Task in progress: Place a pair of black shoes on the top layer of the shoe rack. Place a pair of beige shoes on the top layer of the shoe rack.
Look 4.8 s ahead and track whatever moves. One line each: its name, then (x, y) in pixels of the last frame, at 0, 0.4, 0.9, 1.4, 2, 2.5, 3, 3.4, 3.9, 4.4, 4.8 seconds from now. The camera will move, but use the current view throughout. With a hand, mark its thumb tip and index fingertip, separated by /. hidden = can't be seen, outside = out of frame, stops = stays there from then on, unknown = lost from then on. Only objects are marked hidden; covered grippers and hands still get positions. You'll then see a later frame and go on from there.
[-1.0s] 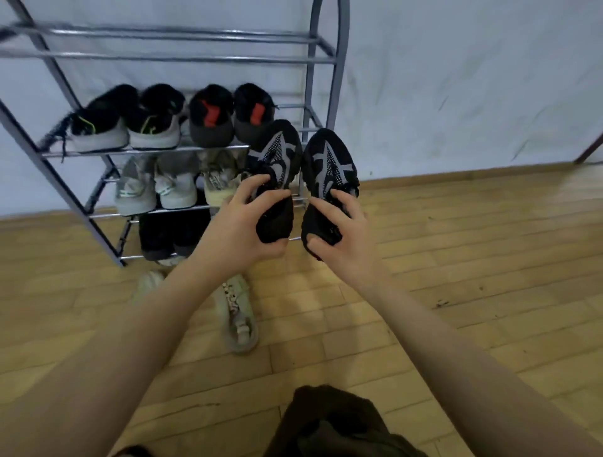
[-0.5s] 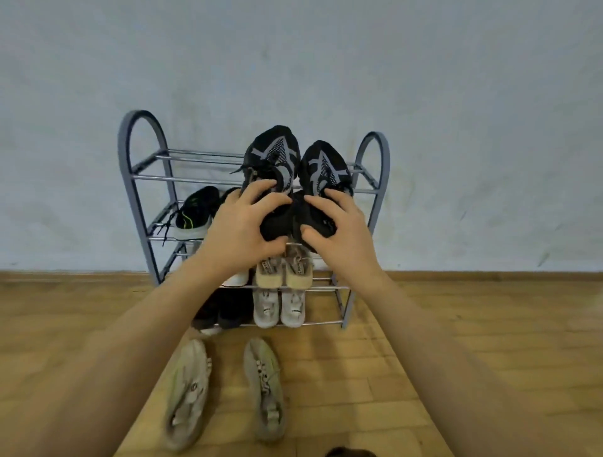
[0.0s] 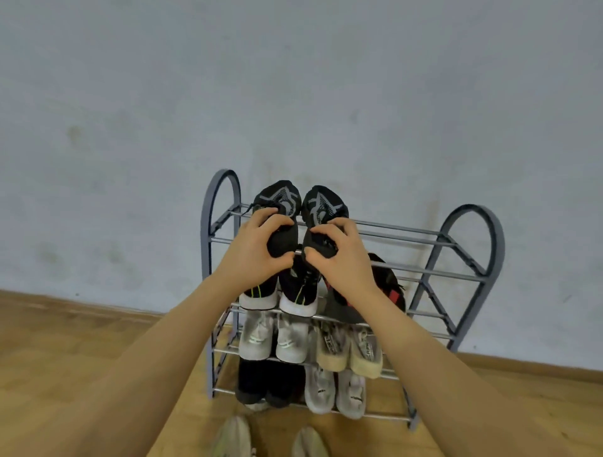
black sneaker with gray pattern: (278, 213) (266, 220) stops
black sneaker with gray pattern: (323, 217) (304, 222) (303, 220) (303, 218) (303, 224) stops
beige sneaker with round logo: (233, 440) (233, 440) (233, 440) (233, 440) (233, 440) (233, 440) outside outside outside outside outside
beige sneaker with patterned laces: (310, 444) (310, 444) (310, 444) (310, 444) (310, 444) (310, 444) (310, 444) (310, 444) (310, 444) outside outside
left hand: (293, 257)/(292, 226) (275, 248)/(275, 215) (272, 237)/(271, 213) (272, 241)/(271, 215) (254, 325)/(253, 298) (223, 456)/(218, 433) outside/(223, 452) outside outside outside outside
right hand: (306, 249)/(310, 232) (285, 237)/(291, 222) (288, 238)/(290, 220) (287, 239)/(291, 220) (281, 315)/(284, 298) (252, 442)/(253, 425) outside/(247, 451) outside outside outside outside

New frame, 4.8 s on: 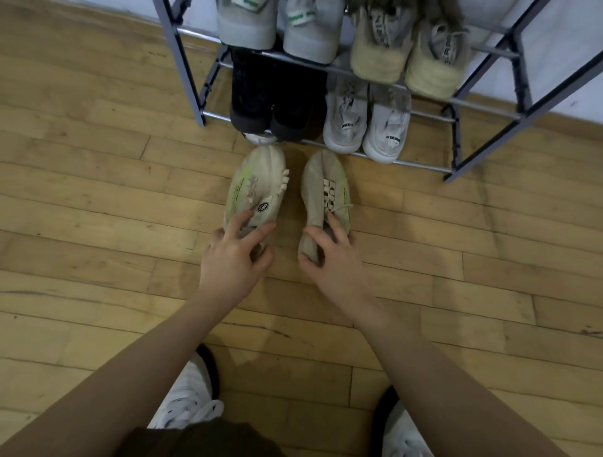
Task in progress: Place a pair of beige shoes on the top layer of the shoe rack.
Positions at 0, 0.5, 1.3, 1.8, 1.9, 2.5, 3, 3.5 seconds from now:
beige sneaker with patterned laces: (326, 203) (268, 30) hidden hidden hidden outside outside outside
left hand: (272, 249)/(272, 226) (121, 171)/(139, 89) unknown
right hand: (300, 254)/(304, 228) (217, 160)/(216, 86) unknown

